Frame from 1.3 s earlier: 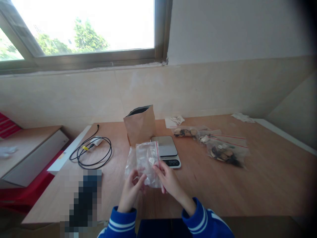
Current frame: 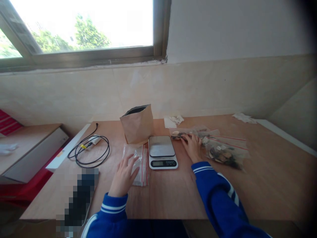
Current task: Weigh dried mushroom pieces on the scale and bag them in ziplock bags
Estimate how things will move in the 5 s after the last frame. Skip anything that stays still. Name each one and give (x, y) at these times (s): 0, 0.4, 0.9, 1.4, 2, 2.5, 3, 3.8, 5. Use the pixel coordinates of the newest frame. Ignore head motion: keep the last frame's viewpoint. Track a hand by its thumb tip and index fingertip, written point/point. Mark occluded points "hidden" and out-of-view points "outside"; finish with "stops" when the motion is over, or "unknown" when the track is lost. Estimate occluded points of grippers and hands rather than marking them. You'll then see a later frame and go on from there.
clear ziplock bag with red seal: (182, 136) (189, 139) (177, 183) (167, 170) (176, 185) (177, 180) (180, 182) (148, 149) (139, 154)
left hand: (136, 168)/(137, 158) (141, 169)/(142, 161) (169, 180)/(170, 178) (163, 167)/(166, 171) (177, 176)/(175, 185) (157, 167)/(155, 177) (162, 169)/(179, 170) (140, 145)/(145, 145) (135, 150)/(140, 147)
right hand: (183, 139)/(183, 136) (198, 141)/(196, 139) (185, 165)/(181, 166) (169, 175)/(168, 169) (176, 182)/(170, 183) (199, 172)/(202, 184) (198, 176)/(194, 187) (143, 148)/(141, 138) (138, 157)/(138, 149)

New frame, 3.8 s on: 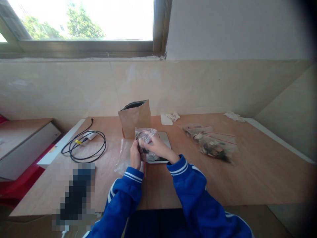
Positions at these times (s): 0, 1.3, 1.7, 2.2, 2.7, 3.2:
clear ziplock bag with red seal: (146, 144) (136, 150) stops
handful of dried mushroom pieces: hidden (138, 145) (147, 132) (130, 101) (129, 108) hidden
left hand: (138, 140)/(142, 140) (132, 146)/(137, 142) stops
right hand: (141, 143)/(139, 133) (136, 151)/(136, 144) (140, 132)/(141, 122) (127, 101)/(125, 96) (127, 110)/(124, 107) (131, 107)/(129, 107)

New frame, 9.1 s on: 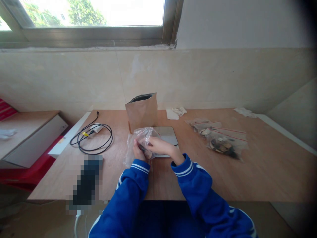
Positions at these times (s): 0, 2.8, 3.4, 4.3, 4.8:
clear ziplock bag with red seal: hidden (154, 145) (159, 154) (139, 152) (139, 153)
right hand: (145, 147)/(144, 150) (157, 124)/(156, 125) (178, 136)/(166, 139) (202, 145)/(211, 137) (207, 146)/(212, 140)

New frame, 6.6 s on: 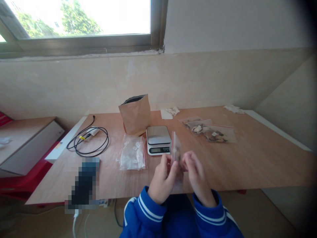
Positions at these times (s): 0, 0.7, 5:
clear ziplock bag of dried mushrooms: (176, 161) (172, 162) (138, 136)
left hand: (178, 163)/(177, 166) (169, 158)/(173, 169) (135, 139)/(140, 137)
right hand: (186, 155)/(184, 164) (175, 161)/(169, 158) (141, 99)/(133, 99)

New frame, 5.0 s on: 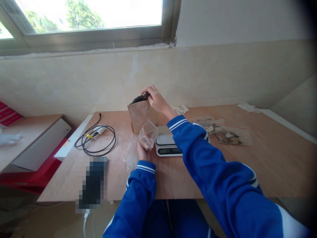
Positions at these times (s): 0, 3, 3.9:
right hand: (149, 96)/(141, 96) (150, 147)/(145, 135) unknown

